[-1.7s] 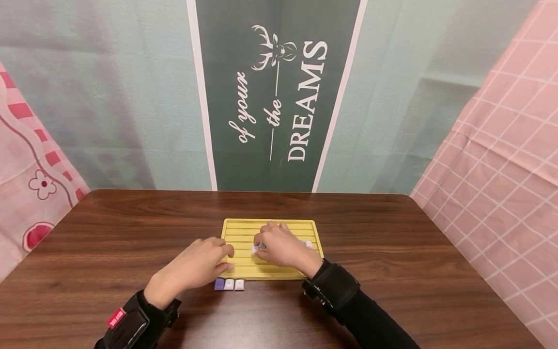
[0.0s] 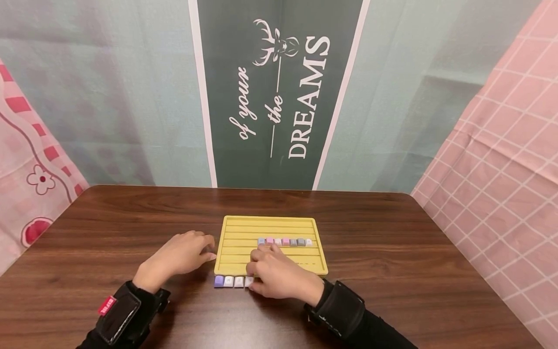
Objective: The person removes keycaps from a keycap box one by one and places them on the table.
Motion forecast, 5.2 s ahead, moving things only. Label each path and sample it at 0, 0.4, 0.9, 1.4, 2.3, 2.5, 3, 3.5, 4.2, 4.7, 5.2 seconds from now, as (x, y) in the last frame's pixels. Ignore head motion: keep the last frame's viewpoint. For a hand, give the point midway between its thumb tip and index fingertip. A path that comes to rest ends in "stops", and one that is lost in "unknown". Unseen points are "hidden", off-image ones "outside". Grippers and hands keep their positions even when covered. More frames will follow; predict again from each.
left hand: (216, 258) (217, 261) (215, 257) (216, 257) (232, 269) (232, 270) (232, 270) (232, 267) (234, 264) stops
right hand: (256, 287) (258, 291) (259, 292) (259, 290) (256, 288) (256, 287) (257, 287) (257, 282) (282, 238) (292, 231) (302, 222)

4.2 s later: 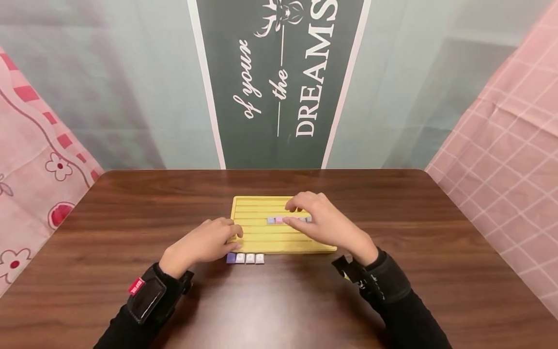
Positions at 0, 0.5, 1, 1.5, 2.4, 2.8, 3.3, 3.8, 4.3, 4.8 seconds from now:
right hand: (290, 220) (301, 213) (311, 204) (311, 206) (321, 200) (324, 200) (330, 199) stops

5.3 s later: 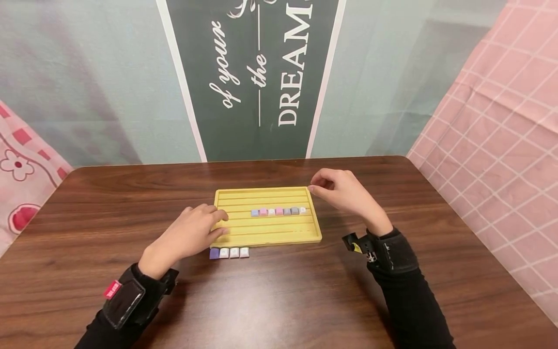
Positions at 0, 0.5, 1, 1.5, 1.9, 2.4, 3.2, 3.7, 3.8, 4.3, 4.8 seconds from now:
light blue keycap: (255, 213) (255, 213) (255, 213) (255, 213) (255, 213) (255, 213) (258, 214) (257, 213) (258, 214) (258, 218) (260, 243)
left hand: (230, 229) (236, 226) (247, 224) (253, 218) (256, 215) (258, 215) (256, 212) (255, 213) (256, 213) (260, 219) (262, 242)

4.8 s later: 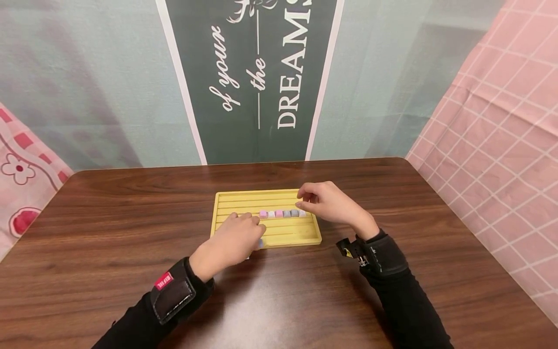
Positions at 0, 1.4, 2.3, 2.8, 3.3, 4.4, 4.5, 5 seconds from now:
light blue keycap: (260, 244) (258, 256) stops
left hand: (262, 244) (259, 254) (261, 254) (259, 253) (258, 252) (254, 252) (252, 251) (248, 243)
right hand: (303, 204) (297, 213) stops

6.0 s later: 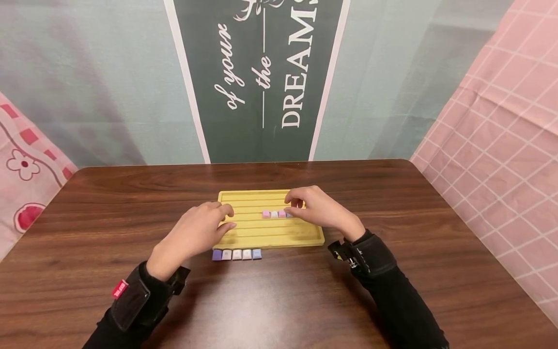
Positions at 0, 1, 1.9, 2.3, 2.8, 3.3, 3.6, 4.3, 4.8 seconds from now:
pink keycap: (266, 214) (266, 214) (265, 214) (264, 213) (264, 212) (263, 222) (262, 232) (264, 249) (264, 252)
left hand: (235, 225) (228, 223) (228, 228) (227, 229) (231, 229) (242, 238) (245, 241) (248, 245) (251, 247)
right hand: (291, 210) (270, 214) (268, 216) (268, 217) (268, 216) (268, 225) (268, 236) (270, 252) (271, 254)

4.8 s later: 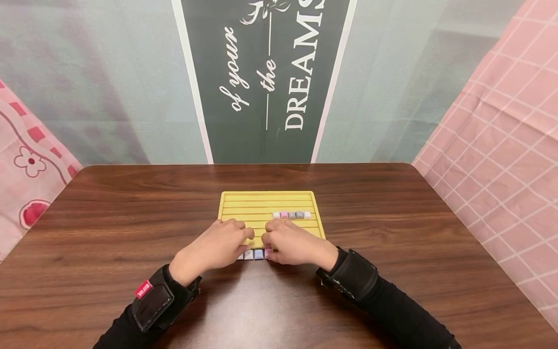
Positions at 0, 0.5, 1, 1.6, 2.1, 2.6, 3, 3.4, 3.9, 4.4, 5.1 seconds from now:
right hand: (274, 256) (274, 255) (273, 255) (273, 256) (274, 255) (275, 245) (279, 236) (283, 227) (285, 219) (283, 216) (280, 215)

